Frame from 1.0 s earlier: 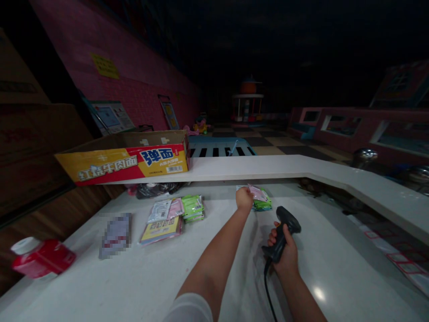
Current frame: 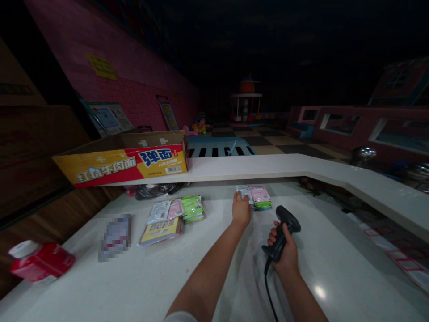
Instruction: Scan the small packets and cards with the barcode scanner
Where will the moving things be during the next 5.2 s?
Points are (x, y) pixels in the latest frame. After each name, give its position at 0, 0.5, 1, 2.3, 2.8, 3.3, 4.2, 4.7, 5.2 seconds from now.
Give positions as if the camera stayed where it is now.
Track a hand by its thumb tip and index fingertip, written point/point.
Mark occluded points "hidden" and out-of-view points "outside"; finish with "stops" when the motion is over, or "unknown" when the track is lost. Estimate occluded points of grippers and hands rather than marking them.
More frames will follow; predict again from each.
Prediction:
black handheld barcode scanner: (282, 233) (279, 235) (277, 237) (241, 271) (246, 268) (270, 237) (271, 233) (272, 235) (273, 238)
small green packet: (192, 205) (192, 205) (192, 205) (201, 225) (201, 225) (205, 224) (243, 193) stops
left hand: (250, 207)/(248, 196) (228, 207)/(227, 200) (194, 207)/(181, 206) (196, 225)/(194, 229) (197, 225)/(194, 229) (200, 220)/(199, 227) (237, 192)/(236, 193) (216, 201)/(219, 201) (162, 218)/(149, 219)
right hand: (281, 223)/(276, 224) (278, 226)/(273, 226) (275, 229)/(270, 228) (229, 275)/(233, 274) (234, 269)/(237, 269) (269, 228)/(263, 228) (271, 222)/(265, 224) (271, 226)/(265, 227) (270, 230)/(265, 230)

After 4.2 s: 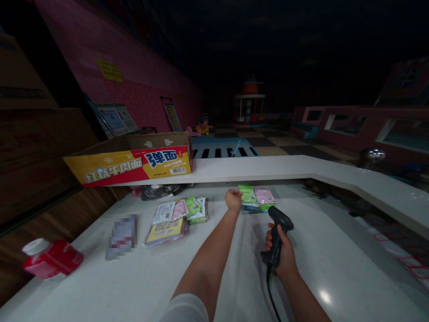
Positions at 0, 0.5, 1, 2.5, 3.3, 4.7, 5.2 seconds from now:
black handheld barcode scanner: (277, 235) (277, 238) (278, 240) (252, 274) (263, 247) (281, 234) (281, 236)
small white packet: (164, 212) (164, 212) (165, 213) (216, 231) (216, 230) (264, 194) (263, 196)
left hand: (241, 193)/(241, 194) (221, 202)/(223, 202) (167, 218)/(155, 218) (205, 231)/(208, 229) (205, 230)/(207, 231) (261, 198)/(258, 196) (242, 199)/(243, 201)
right hand: (277, 224)/(270, 226) (276, 228)/(270, 229) (276, 232)/(270, 232) (243, 283)/(245, 276) (258, 239)/(255, 238) (281, 225)/(277, 226) (278, 227)/(277, 227)

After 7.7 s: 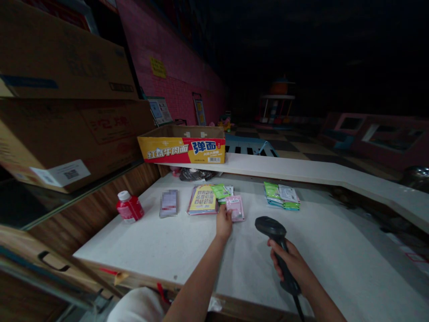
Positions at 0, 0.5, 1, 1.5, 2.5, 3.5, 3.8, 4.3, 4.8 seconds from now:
black handheld barcode scanner: (278, 243) (291, 229) (295, 226) (293, 225) (294, 228) (294, 231) (276, 236) (269, 243) (282, 226)
small pink packet: (235, 208) (237, 208) (259, 193) (273, 184) stops
small green packet: (221, 191) (221, 191) (221, 191) (221, 191) (222, 190) (235, 203) (233, 203) (233, 202) (237, 203)
left hand: (232, 209)/(231, 208) (234, 208)/(233, 209) (256, 193)/(253, 197) (268, 187)/(268, 186) (224, 191)/(214, 187) (233, 207)/(231, 208) stops
right hand: (268, 241)/(270, 246) (290, 221)/(281, 222) (295, 218)/(286, 219) (295, 216)/(286, 218) (294, 220)/(287, 221) (292, 221)/(285, 222) (270, 230)/(268, 231) (260, 239)/(261, 244) (278, 221)/(274, 221)

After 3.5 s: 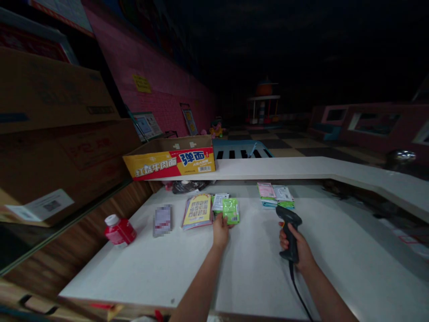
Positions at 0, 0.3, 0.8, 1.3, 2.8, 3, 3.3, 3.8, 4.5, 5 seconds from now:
black handheld barcode scanner: (290, 233) (272, 240) (266, 249) (277, 229) (304, 225) (303, 224) (301, 226) (298, 227) (286, 233) (274, 254)
small green packet: (231, 211) (229, 211) (228, 210) (232, 211) hidden (280, 188) stops
small white packet: (220, 200) (220, 200) (220, 200) (220, 200) (220, 200) (220, 200) (220, 200) (223, 201) (237, 226) (237, 227)
right hand: (286, 223)/(281, 224) (265, 236)/(265, 236) (255, 247)/(258, 252) (273, 225)/(269, 225) (304, 220)/(297, 217) (304, 220)/(296, 216) (302, 220)/(294, 218) (297, 222)/(291, 219) (282, 228)/(276, 226) (266, 257)/(268, 258)

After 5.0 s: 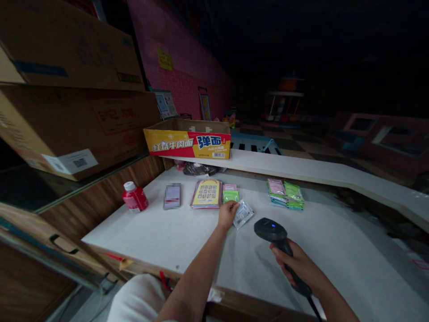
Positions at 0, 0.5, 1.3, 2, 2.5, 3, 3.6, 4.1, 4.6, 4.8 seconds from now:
black handheld barcode scanner: (280, 246) (281, 246) (297, 229) (296, 226) (297, 228) (297, 229) (298, 230) (280, 236) (279, 249) (279, 250)
small white packet: (242, 215) (242, 213) (263, 194) (277, 182) stops
small green packet: (231, 196) (231, 196) (231, 196) (231, 196) (231, 196) (236, 196) (241, 208) (243, 211) (243, 208) (240, 204)
left hand: (238, 205)/(240, 208) (238, 205)/(239, 208) (256, 190)/(254, 196) (270, 182)/(269, 182) (260, 188)/(260, 185) (237, 201)/(231, 191) (241, 210)/(234, 195) (236, 207)/(237, 203) (238, 205)/(234, 199) (237, 204)/(234, 199)
right hand: (271, 246)/(272, 248) (273, 245)/(273, 246) (299, 221)/(290, 222) (297, 218)/(288, 219) (298, 219)/(289, 220) (298, 222)/(290, 222) (299, 223)/(290, 222) (275, 231)/(272, 232) (270, 246)/(270, 250) (270, 247)/(271, 250)

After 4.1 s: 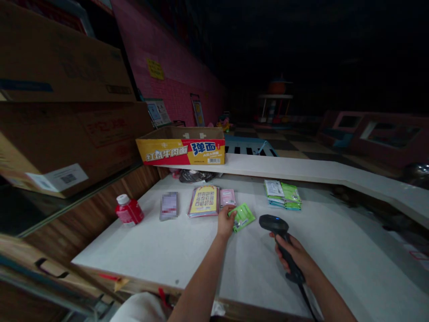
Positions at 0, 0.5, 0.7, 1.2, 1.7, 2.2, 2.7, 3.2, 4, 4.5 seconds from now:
black handheld barcode scanner: (281, 240) (280, 253) (281, 254) (280, 252) (295, 235) (300, 231) (302, 230) stops
small green packet: (242, 216) (242, 213) (239, 209) (238, 208) (240, 206) (268, 195) (280, 189) (290, 185) stops
left hand: (235, 212)/(235, 208) (236, 210)/(233, 204) (236, 210)/(232, 205) (234, 210)/(231, 206) (235, 208)/(230, 211) (263, 196)/(256, 196) unknown
right hand: (275, 235)/(272, 236) (271, 251)/(272, 254) (271, 252)/(273, 255) (271, 250)/(270, 253) (296, 226)/(285, 226) (303, 224)/(293, 223) (305, 223)/(296, 222) (304, 222)/(295, 220) (305, 222)/(297, 222) (305, 225)/(297, 223)

